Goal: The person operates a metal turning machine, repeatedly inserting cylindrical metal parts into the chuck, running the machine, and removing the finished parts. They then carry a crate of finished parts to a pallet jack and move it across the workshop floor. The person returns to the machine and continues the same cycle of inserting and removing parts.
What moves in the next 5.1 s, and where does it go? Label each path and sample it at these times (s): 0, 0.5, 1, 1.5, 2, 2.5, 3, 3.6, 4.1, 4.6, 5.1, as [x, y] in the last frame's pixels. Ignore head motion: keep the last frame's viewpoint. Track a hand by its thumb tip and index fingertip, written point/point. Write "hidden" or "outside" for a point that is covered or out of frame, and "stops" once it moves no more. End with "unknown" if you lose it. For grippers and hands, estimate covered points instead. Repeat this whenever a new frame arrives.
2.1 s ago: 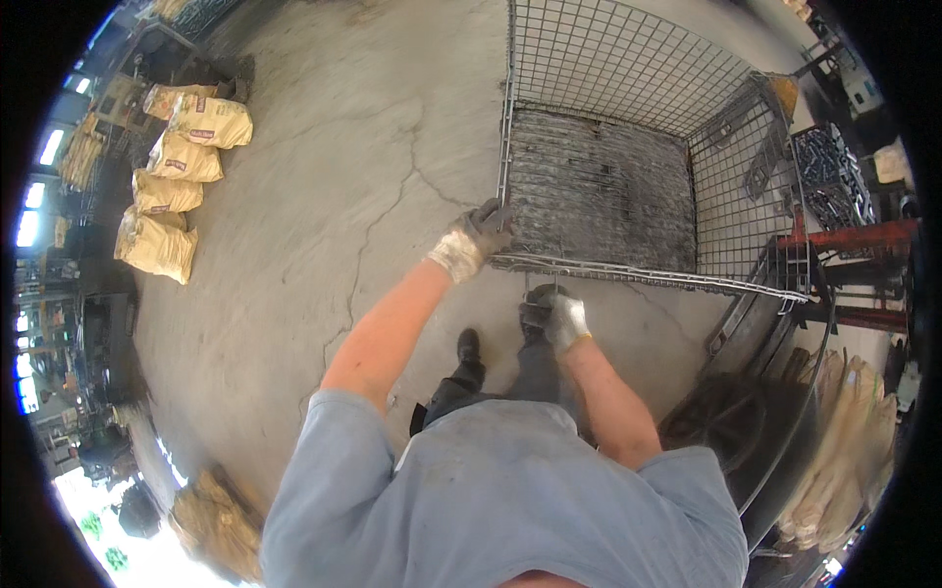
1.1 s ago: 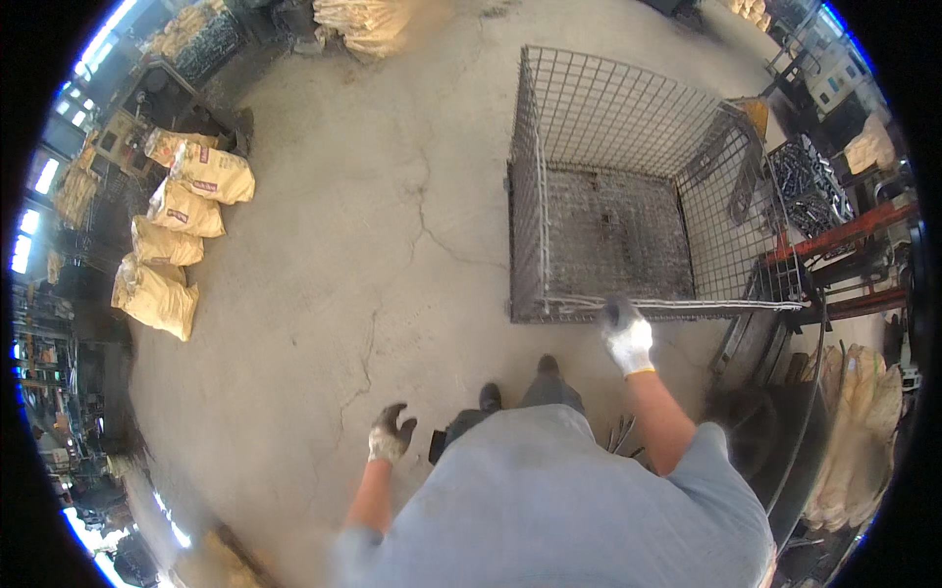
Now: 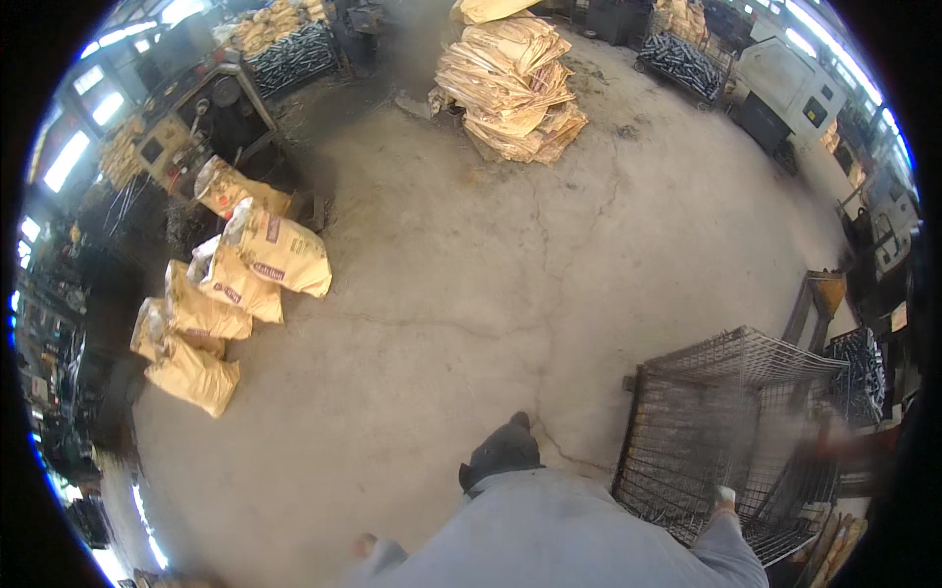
wire mesh crate: [714, 441] [695, 430] [652, 355] [561, 253] [481, 178] [431, 146] [393, 134] [350, 79] [340, 73] [338, 61] [342, 70]
left hand: [382, 520]/[374, 521] [448, 159]/[444, 156] [329, 234]/[326, 238] [383, 96]/[382, 98] [319, 111]/[316, 115] [383, 38]/[387, 39] [366, 44]/[377, 44] [380, 58]/[383, 62] [356, 55]/[359, 57] [353, 45]/[360, 45] [345, 36]/[350, 30]
right hand: [713, 477]/[712, 481] [674, 475]/[674, 483] [616, 384]/[617, 397] [524, 256]/[526, 269] [456, 166]/[457, 175] [405, 138]/[404, 146] [353, 130]/[351, 137] [321, 82]/[319, 88] [305, 81]/[303, 85] [310, 65]/[309, 69] [311, 65]/[308, 70]

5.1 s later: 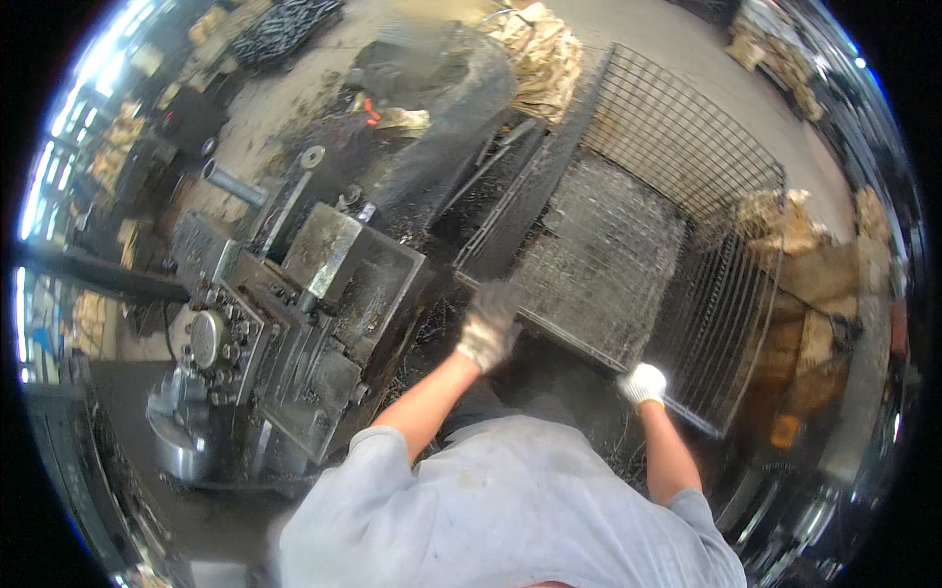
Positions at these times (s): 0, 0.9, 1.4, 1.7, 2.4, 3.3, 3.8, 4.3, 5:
wire mesh crate: [626, 250] [441, 327] stops
shiny steel tube: hidden [192, 361] [192, 361] [192, 361] [193, 367] [271, 467] [559, 284] hidden hidden
shiny steel tube: [428, 31] [428, 31] [428, 31] [428, 31] [428, 31] [428, 31] [428, 31] [427, 33] [147, 347]
steel half sleeve: hidden hidden hidden hidden hidden [284, 444] [324, 453] hidden hidden
steel half sleeve: hidden hidden hidden hidden hidden [311, 442] [295, 425] stops
left hand: [517, 324]/[519, 290] [323, 560]/[326, 563] [328, 541]/[329, 533] [300, 497]/[288, 500] [169, 426]/[150, 421] [280, 438]/[290, 418] [294, 437]/[309, 424] [287, 489]/[290, 493] [212, 421]/[143, 413]
right hand: [621, 377]/[631, 378] [293, 367]/[281, 362] [215, 318]/[211, 312] [206, 228]/[211, 222] [223, 347]/[229, 343] [333, 462]/[322, 423] [582, 309]/[599, 287] [443, 57]/[459, 39] [157, 335]/[112, 298]

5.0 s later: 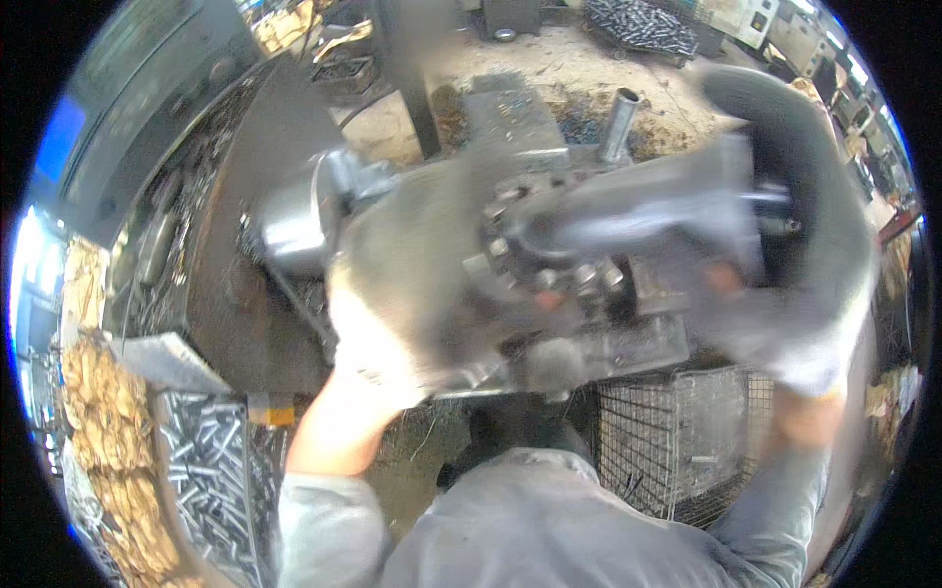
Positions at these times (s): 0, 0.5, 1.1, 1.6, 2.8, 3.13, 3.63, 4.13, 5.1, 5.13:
shiny steel tube: [648, 206] [348, 365] [407, 133] [452, 183] [411, 199] [411, 199] [411, 199] hidden hidden hidden
steel half sleeve: hidden [347, 375] [429, 131] [428, 192] hidden hidden hidden hidden hidden hidden
steel half sleeve: [466, 348] [458, 342] [431, 123] hidden hidden hidden hidden hidden hidden hidden
left hand: [506, 310]/[450, 196] [312, 343]/[358, 337] [352, 345]/[353, 314] [337, 449]/[340, 445] [281, 437]/[282, 437] [221, 274]/[194, 247] [274, 259]/[261, 242] outside outside outside
right hand: [713, 249]/[737, 153] [461, 362]/[467, 342] [478, 132]/[446, 90] [495, 209]/[484, 186] [457, 189]/[449, 146] [452, 424]/[431, 391] [473, 444]/[463, 422] [322, 537]/[312, 528] outside unknown

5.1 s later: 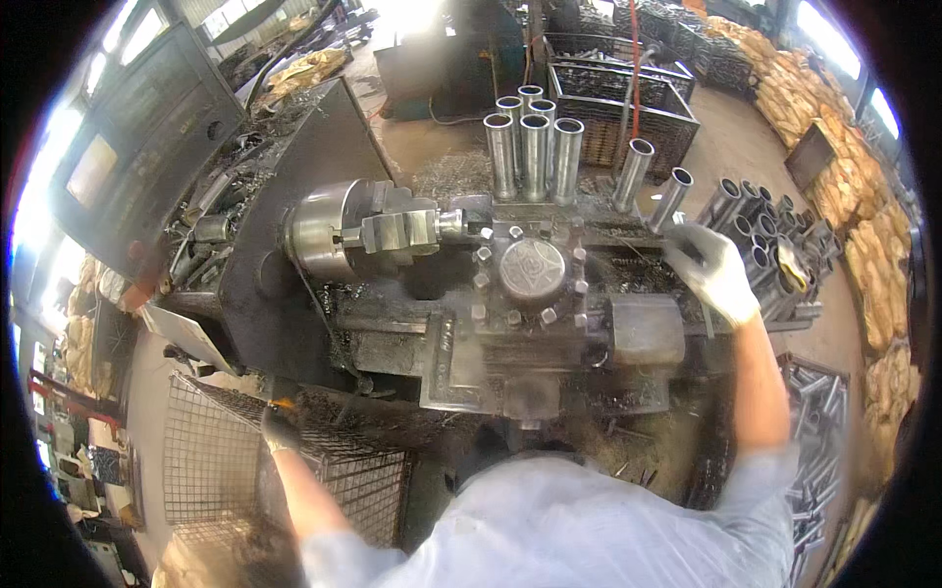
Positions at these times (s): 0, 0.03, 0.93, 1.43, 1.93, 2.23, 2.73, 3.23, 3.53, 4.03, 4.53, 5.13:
shiny steel tube: [452, 223] [452, 223] [452, 223] [452, 225] [452, 225] [461, 219] [469, 194] [428, 389] [433, 386] [534, 383] [527, 384] [527, 384]
shiny steel tube: [565, 159] [565, 159] [530, 146] [508, 130] [380, 285] [468, 318] [445, 334] [459, 328] [459, 328] [459, 335] [389, 331] [405, 364]
steel half sleeve: hidden hidden hidden hidden hidden hidden hidden hidden [439, 405] [450, 399] [436, 391] [415, 378]
left hand: [267, 405]/[277, 394] [267, 407]/[277, 396] [358, 253]/[347, 189] [459, 201]/[417, 125] [408, 279]/[397, 274] [485, 345]/[457, 311] [454, 367]/[417, 316] [433, 379]/[435, 367] [417, 369]/[434, 375] [460, 362]/[425, 322] [363, 312]/[378, 303] [358, 340]/[383, 309]
right hand: [679, 260]/[675, 241] [656, 238]/[650, 217] [546, 175]/[547, 165] [502, 152]/[516, 139] [466, 246]/[471, 228] [475, 233]/[480, 224] [543, 220]/[512, 159] [449, 429]/[473, 420] [453, 432]/[456, 427] [525, 397]/[539, 376] [470, 386]/[490, 375] [392, 420]/[409, 374]

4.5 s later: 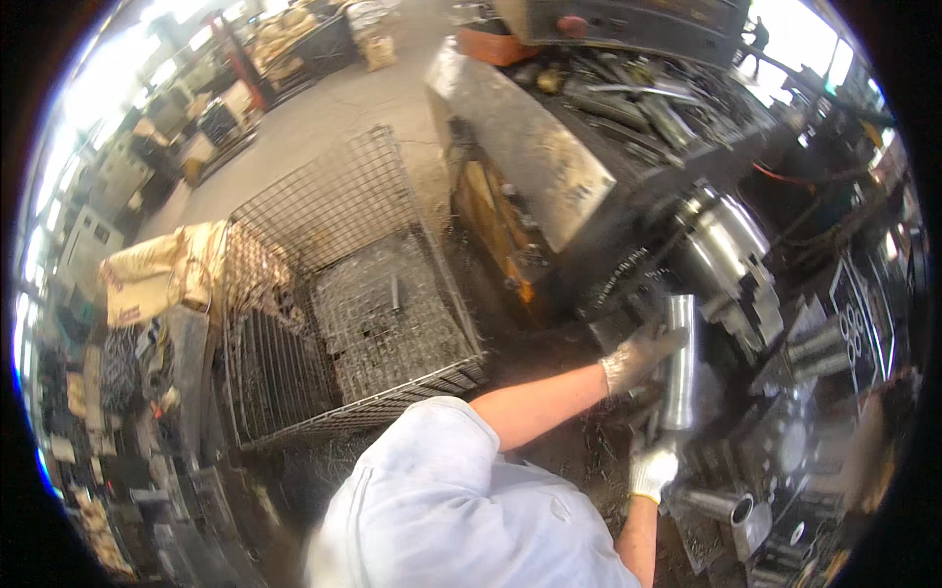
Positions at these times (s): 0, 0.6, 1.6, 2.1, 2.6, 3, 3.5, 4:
shiny steel tube: [717, 506] [717, 506] [717, 506] [717, 506] [717, 506] [717, 506] [714, 506] [525, 539]
shiny steel tube: [679, 360] [692, 415] [757, 342] [757, 328] [767, 339] [767, 339] [767, 339] hidden
steel half sleeve: [660, 436] [682, 427] hidden hidden hidden hidden hidden hidden
left hand: [685, 331]/[681, 324] [698, 371]/[713, 360] [551, 328]/[555, 338] [468, 275]/[474, 293] [531, 235]/[527, 211] [620, 58]/[605, 12] [508, 453]/[510, 437] [450, 515]/[430, 476]
right hand: [642, 433]/[660, 440] [652, 446]/[675, 417] [755, 375]/[763, 366] [751, 342]/[756, 317] [814, 466]/[827, 452] [724, 567]/[734, 556] [690, 524]/[726, 496] [524, 520]/[534, 498]

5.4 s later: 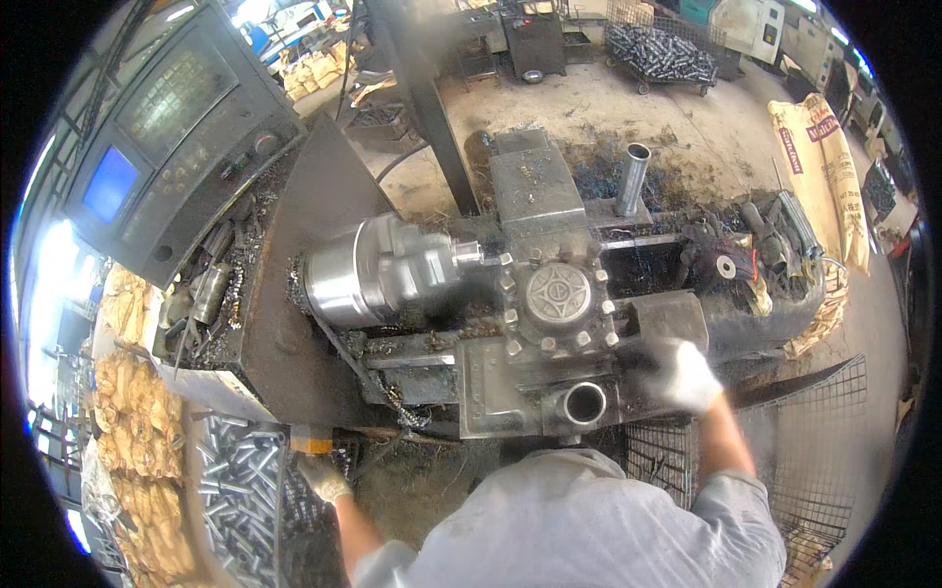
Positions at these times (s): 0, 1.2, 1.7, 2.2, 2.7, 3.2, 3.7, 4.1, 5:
shiny steel tube: [471, 254] [471, 254] [468, 254] [451, 261] [489, 249] [448, 373] [582, 467] hidden hidden
shiny steel tube: [574, 406] [574, 406] [574, 406] [574, 406] [574, 406] [574, 406] [574, 406] [574, 406] [396, 371]
steel half sleeve: hidden hidden hidden hidden hidden [461, 366] [443, 415] [458, 427] [422, 377]
steel half sleeve: hidden hidden hidden hidden hidden hidden [501, 397] [501, 397] [445, 366]
left hand: [317, 452]/[308, 450] [364, 260]/[357, 224] [369, 248]/[349, 211] [364, 247]/[349, 213] [366, 247]/[353, 219] [475, 370]/[476, 343] [421, 388]/[453, 389] [428, 394]/[470, 398] [399, 367]/[422, 338]
right hand: [633, 375]/[630, 344] [561, 156]/[578, 163] [490, 277]/[491, 276] [491, 273]/[492, 258] [532, 252]/[535, 241] [492, 405]/[490, 334] [589, 515]/[600, 491] [618, 449]/[651, 410] [407, 401]/[439, 356]

